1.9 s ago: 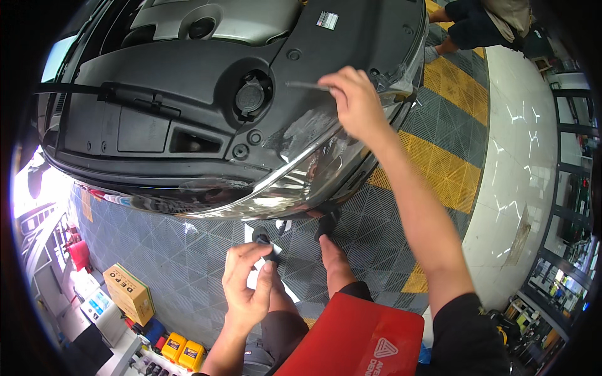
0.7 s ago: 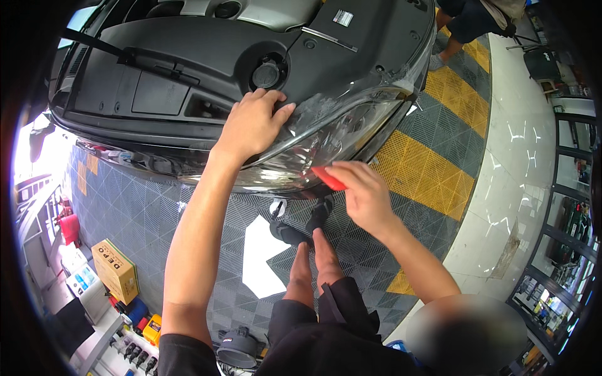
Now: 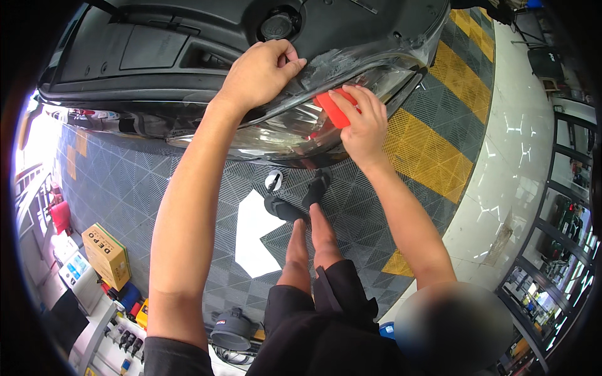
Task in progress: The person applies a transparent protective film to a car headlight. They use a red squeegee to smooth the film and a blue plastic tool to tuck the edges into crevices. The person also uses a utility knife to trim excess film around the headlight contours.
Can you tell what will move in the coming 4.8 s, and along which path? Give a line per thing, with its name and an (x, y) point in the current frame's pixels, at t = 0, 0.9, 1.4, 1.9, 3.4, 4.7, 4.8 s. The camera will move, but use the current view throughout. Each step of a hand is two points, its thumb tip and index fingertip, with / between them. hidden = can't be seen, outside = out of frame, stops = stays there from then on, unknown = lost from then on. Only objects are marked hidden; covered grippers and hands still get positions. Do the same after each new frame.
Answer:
red squeegee: (337, 107) (353, 89) (363, 89) (383, 88) (405, 287) (344, 293) (344, 293)
slim utility knife with blue tip: (363, 6) (363, 6) (363, 6) (363, 6) (363, 6) outside (326, 26)
transparent protective film: (306, 105) (319, 97) (335, 92) (338, 94) (323, 96) (273, 107) (273, 107)
left hand: (303, 64)/(287, 66) (299, 54)/(282, 61) (285, 59)/(273, 68) (286, 57)/(274, 67) (295, 46)/(281, 62) (147, 150)/(133, 133) (148, 129)/(126, 112)
right hand: (348, 115)/(333, 94) (363, 102)/(357, 80) (383, 95)/(382, 73) (397, 95)/(396, 71) (451, 245)/(471, 239) (356, 17)/(356, 6) (327, 55)/(324, 31)

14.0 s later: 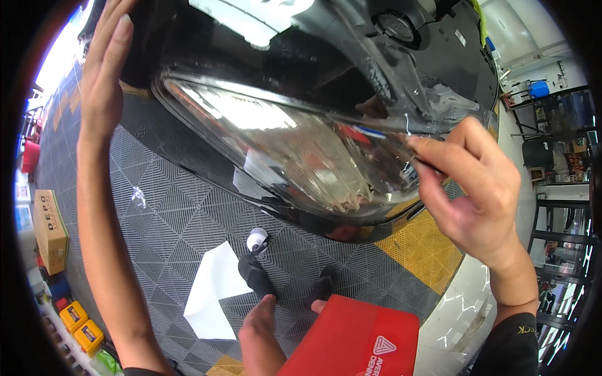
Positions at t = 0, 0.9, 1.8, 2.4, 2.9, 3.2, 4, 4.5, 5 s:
slim utility knife with blue tip: (400, 149) (391, 150) (410, 152) (421, 155) (425, 155) (430, 155) (440, 150) stops
left hand: (123, 29)/outside (122, 40)/outside (111, 38)/outside (105, 39)/outside (106, 40)/outside (104, 37)/(109, 1) (90, 51)/(95, 19) (76, 64)/(85, 33) (65, 75)/(74, 46)
right hand: (434, 165)/(420, 140) (431, 168)/(419, 141) (448, 165)/(436, 141) (457, 165)/(444, 143) (460, 162)/(448, 140) (463, 162)/(451, 140) (469, 156)/(458, 137) stops

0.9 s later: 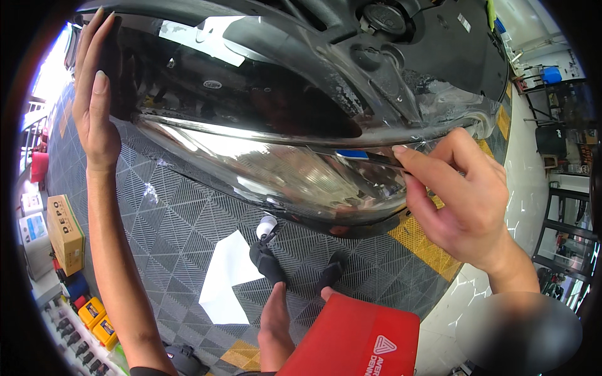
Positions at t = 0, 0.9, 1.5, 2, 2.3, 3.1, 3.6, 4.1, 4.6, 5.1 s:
slim utility knife with blue tip: (378, 158) (402, 157) (415, 158) (421, 158) (427, 156) (440, 149) (440, 150) (446, 148) (452, 145) (457, 143)
left hand: (103, 79)/(112, 18) (92, 79)/(104, 19) (88, 80)/(91, 31) (90, 78)/(90, 30) (89, 74)/(87, 34) (79, 86)/(79, 50) (70, 96)/(73, 62) (61, 106)/(65, 75) (63, 110)/(64, 77) (57, 118)/(62, 92)
right hand: (423, 175)/(407, 151) (444, 171)/(428, 147) (455, 168)/(440, 147) (460, 165)/(446, 143) (464, 164)/(450, 142) (471, 156)/(459, 137) (472, 155)/(460, 137) (474, 152)/(464, 136) (478, 150)/(470, 134) (481, 147)/(472, 131)

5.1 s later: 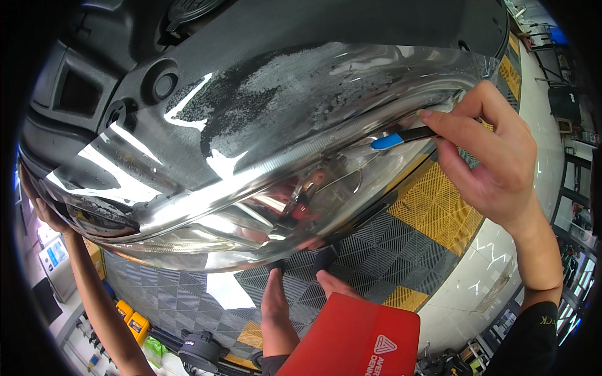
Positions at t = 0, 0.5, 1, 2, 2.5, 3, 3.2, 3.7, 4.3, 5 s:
slim utility knife with blue tip: (412, 134) (422, 125) (429, 117) (442, 104) (449, 105) (449, 107) (451, 108) (451, 109) (453, 110) (456, 113)
left hand: (37, 198)/(33, 175) (38, 202)/(35, 183) (37, 202)/(35, 186) (42, 221)/(36, 199) (44, 234)/(36, 212) (47, 262)/(34, 238) (48, 264)/(35, 240) (46, 258)/(33, 232) (47, 245)/(33, 218) (41, 211)/(32, 182)
right hand: (460, 137)/(437, 114) (464, 129)/(444, 107) (468, 122)/(450, 101) (473, 110)/(461, 93) (478, 115)/(466, 98) (475, 116)/(464, 100) (475, 119)/(466, 102) (472, 118)/(465, 103) (471, 121)/(465, 107) (469, 126)/(465, 111)

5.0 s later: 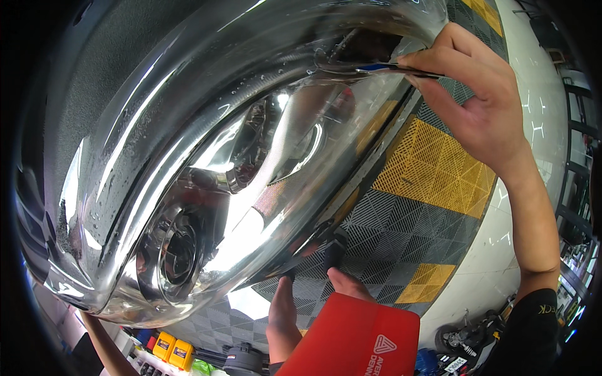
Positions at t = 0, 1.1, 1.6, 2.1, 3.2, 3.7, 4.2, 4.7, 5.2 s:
slim utility knife with blue tip: (395, 69) (408, 31) outside (434, 2) outside outside outside (409, 24) (387, 53)
transparent protective film: (221, 155) (221, 155) (221, 155) (221, 155) (260, 98) (268, 110) (220, 128) (229, 135) (242, 125)
right hand: (426, 82)/(408, 60) (464, 31)/(437, 4) (468, 12)/outside (477, 21)/(469, 9) outside (350, 0)/(390, 24) outside/(387, 22) (365, 31)/(385, 50) (345, 68)/(360, 83)

